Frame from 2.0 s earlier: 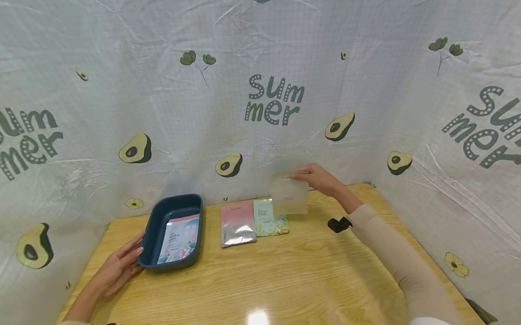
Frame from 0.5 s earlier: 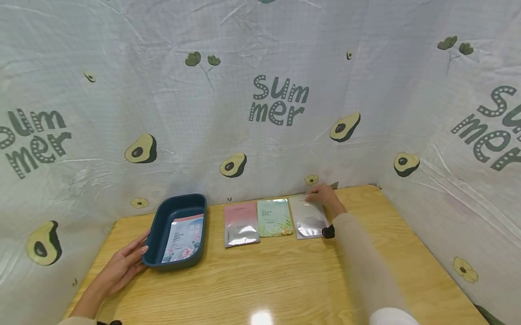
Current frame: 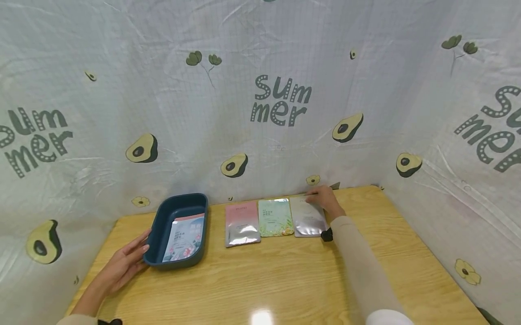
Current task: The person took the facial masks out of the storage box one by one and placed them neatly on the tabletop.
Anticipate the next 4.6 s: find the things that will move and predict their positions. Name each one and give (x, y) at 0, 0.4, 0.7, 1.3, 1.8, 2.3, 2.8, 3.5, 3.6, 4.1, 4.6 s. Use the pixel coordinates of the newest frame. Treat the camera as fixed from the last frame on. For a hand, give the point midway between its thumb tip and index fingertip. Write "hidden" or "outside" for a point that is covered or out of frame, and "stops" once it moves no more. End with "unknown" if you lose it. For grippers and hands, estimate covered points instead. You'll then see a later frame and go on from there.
right hand: (302, 198) (302, 200) (302, 195) (270, 185) (220, 187) (190, 198) (179, 209) (179, 222) (181, 223) (179, 221) (171, 218)

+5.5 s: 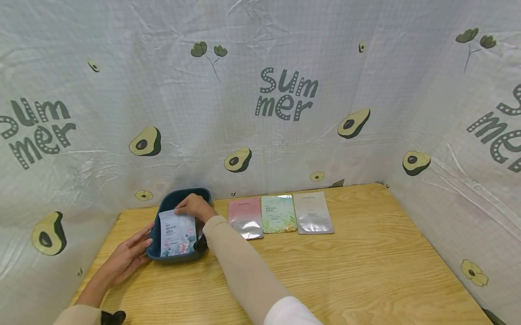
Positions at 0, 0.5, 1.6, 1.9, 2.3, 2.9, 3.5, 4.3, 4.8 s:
blue floral mask packet: (177, 233) (177, 231) (204, 199) (222, 195) (241, 205) (259, 223) (260, 247) (252, 264) (248, 271)
right hand: (172, 212) (171, 209) (201, 174) (217, 170) (237, 179) (256, 199) (255, 220) (252, 236) (251, 240)

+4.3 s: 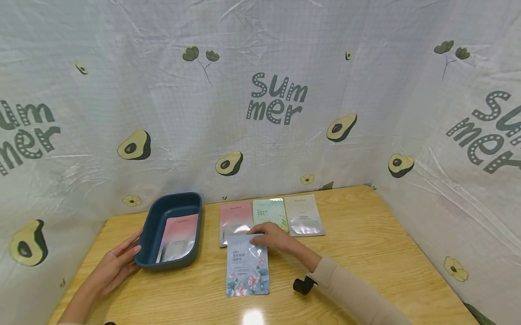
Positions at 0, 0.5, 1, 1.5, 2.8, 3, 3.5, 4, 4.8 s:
right hand: (244, 239) (244, 243) (242, 246) (243, 245) (175, 203) (172, 206) (176, 221) (167, 218) (161, 217)

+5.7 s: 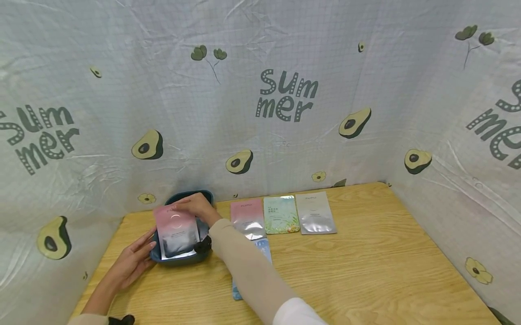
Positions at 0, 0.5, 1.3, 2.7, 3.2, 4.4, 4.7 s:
pink and silver mask packet: (177, 231) (177, 223) (184, 202) (259, 197) (280, 207) (294, 250) (295, 262)
right hand: (169, 207) (171, 199) (179, 177) (254, 169) (273, 178) (290, 217) (288, 229)

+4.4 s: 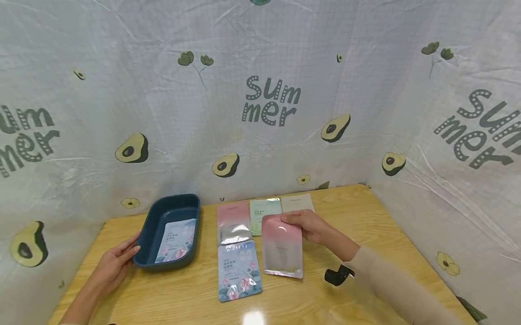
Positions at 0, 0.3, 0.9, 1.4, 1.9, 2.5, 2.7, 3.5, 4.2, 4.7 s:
pink and silver mask packet: (282, 246) (284, 257) (280, 260) (277, 260) (277, 248) stops
right hand: (277, 218) (275, 231) (270, 233) (269, 232) (268, 218) (237, 199) (222, 195) (167, 203) (172, 225) (171, 226)

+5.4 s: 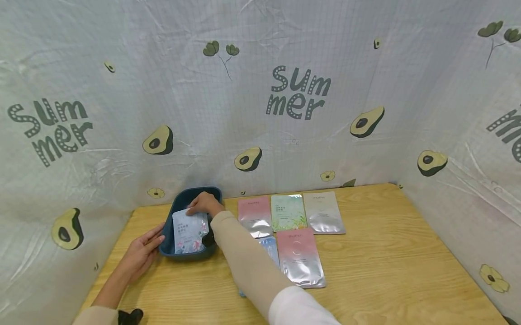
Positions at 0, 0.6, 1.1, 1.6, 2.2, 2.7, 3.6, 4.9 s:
blue floral mask packet: (190, 231) (189, 231) (192, 229) (196, 220) (202, 204) (217, 194) (258, 186) (323, 203)
right hand: (184, 212) (182, 212) (185, 207) (188, 197) (194, 182) (210, 171) (252, 164) (318, 179)

